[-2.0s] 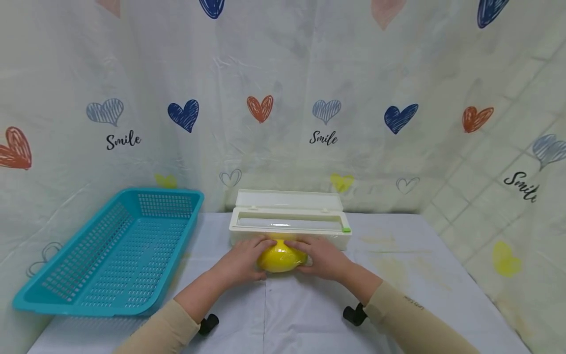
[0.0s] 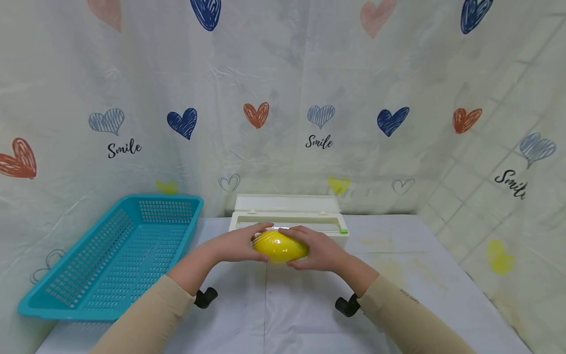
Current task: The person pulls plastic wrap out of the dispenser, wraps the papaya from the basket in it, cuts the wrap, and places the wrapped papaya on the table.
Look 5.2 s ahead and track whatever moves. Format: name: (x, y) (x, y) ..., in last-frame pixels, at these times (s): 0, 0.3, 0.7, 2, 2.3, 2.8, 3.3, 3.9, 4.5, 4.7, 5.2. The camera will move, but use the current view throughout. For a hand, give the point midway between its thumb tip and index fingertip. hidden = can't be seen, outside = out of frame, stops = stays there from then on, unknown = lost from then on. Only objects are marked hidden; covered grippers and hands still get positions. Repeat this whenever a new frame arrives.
yellow papaya: (280, 247) (280, 245) (283, 240) (281, 231) (281, 226) (281, 221) (283, 211) (284, 196) (284, 189) (285, 197) (282, 238)
clear plastic wrap sheet: (280, 242) (280, 241) (283, 237) (281, 230) (281, 225) (281, 220) (283, 211) (284, 199) (284, 193) (285, 199) (282, 235)
left hand: (280, 243) (281, 236) (283, 245) (276, 234) (277, 228) (279, 221) (277, 210) (278, 194) (279, 187) (279, 196) (277, 233)
right hand: (291, 249) (292, 245) (291, 237) (298, 230) (299, 226) (303, 219) (305, 210) (306, 195) (308, 188) (308, 195) (304, 232)

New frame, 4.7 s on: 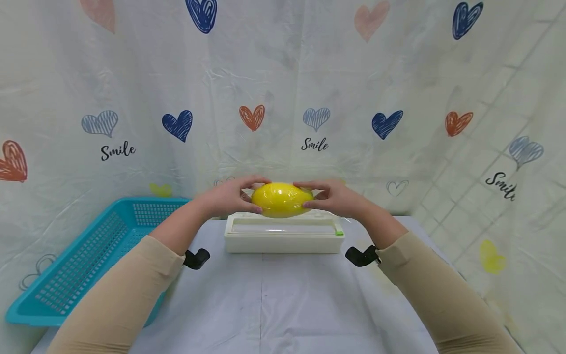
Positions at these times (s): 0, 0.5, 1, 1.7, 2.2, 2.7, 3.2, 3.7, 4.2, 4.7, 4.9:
yellow papaya: (281, 200) (278, 241) (279, 243) (280, 239) (281, 233) (282, 233) (281, 225) (283, 224) (284, 214) (283, 205) (283, 201)
clear plastic wrap sheet: (281, 202) (278, 238) (279, 240) (280, 236) (281, 231) (282, 231) (281, 224) (283, 223) (284, 214) (283, 207) (283, 204)
left hand: (275, 198) (274, 236) (275, 239) (267, 222) (277, 235) (277, 233) (275, 226) (274, 223) (274, 212) (273, 203) (273, 200)
right hand: (304, 197) (300, 234) (296, 240) (290, 241) (291, 233) (295, 236) (305, 231) (309, 227) (310, 215) (311, 205) (311, 201)

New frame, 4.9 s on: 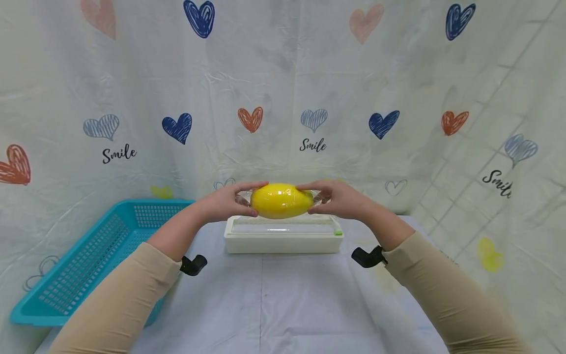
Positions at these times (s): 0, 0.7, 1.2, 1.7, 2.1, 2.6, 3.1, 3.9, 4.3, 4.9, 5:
yellow papaya: (281, 201) (280, 239) (278, 265) (278, 265) (279, 265) (279, 267) (277, 266) (282, 268) stops
clear plastic wrap sheet: (281, 204) (281, 236) (280, 255) (280, 259) (280, 259) (280, 261) (280, 260) (314, 270) stops
left hand: (271, 200) (271, 237) (272, 262) (272, 263) (266, 263) (264, 264) (264, 262) (270, 246) (290, 235) (328, 229) (334, 229)
right hand: (309, 201) (307, 237) (304, 264) (302, 265) (303, 265) (303, 262) (305, 265) (327, 245) (339, 234) stops

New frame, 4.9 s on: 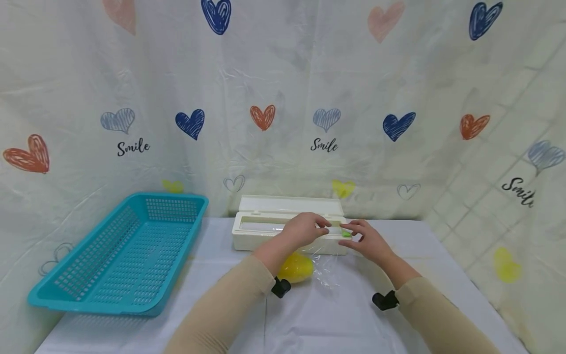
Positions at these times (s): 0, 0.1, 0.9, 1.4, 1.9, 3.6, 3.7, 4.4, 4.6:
green slide cutter: (347, 234) (347, 234) (347, 235) (344, 235) (343, 234) (246, 232) hidden hidden hidden
left hand: (337, 231) (343, 231) (358, 238) (354, 240) (351, 237) (257, 233) unknown

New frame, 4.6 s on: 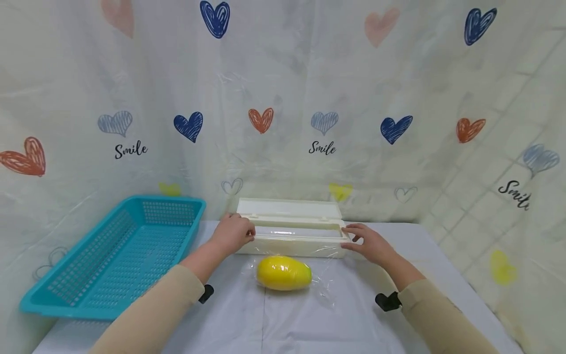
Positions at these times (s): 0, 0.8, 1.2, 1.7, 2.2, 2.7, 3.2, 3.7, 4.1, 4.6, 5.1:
yellow papaya: (284, 273) (284, 273) (284, 273) (285, 277) (284, 280) (284, 284) (285, 288) (285, 289) (285, 281) stops
clear plastic wrap sheet: (291, 265) (290, 261) (290, 262) (290, 267) (290, 272) (290, 281) (290, 287) (290, 287) (289, 280) stops
left hand: (260, 241) (260, 240) (260, 240) (258, 244) (255, 255) (255, 279) (251, 295) (255, 296) (255, 281) (272, 258) (287, 269)
right hand: (350, 238) (339, 247) (339, 244) (341, 249) (345, 260) (351, 277) (348, 295) (339, 301) (341, 290) (320, 284) (309, 287)

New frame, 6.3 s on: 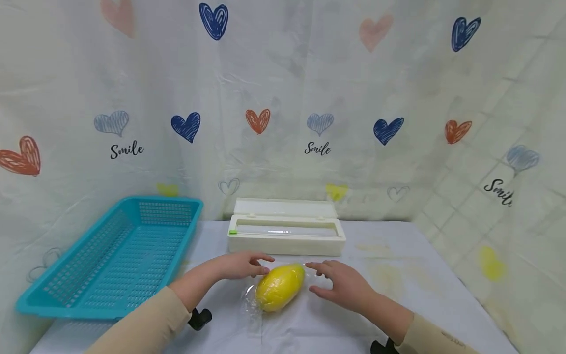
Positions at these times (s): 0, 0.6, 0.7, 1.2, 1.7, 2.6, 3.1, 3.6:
clear plastic wrap sheet: (276, 292) (279, 294) (280, 296) (282, 301) (285, 303) (278, 296) (278, 294) (276, 290)
left hand: (279, 271) (287, 278) (287, 280) (281, 288) (273, 296) (276, 320) (273, 320) (280, 318)
right hand: (314, 281) (304, 285) (303, 285) (299, 277) (309, 293) (296, 330) (296, 321) (293, 316)

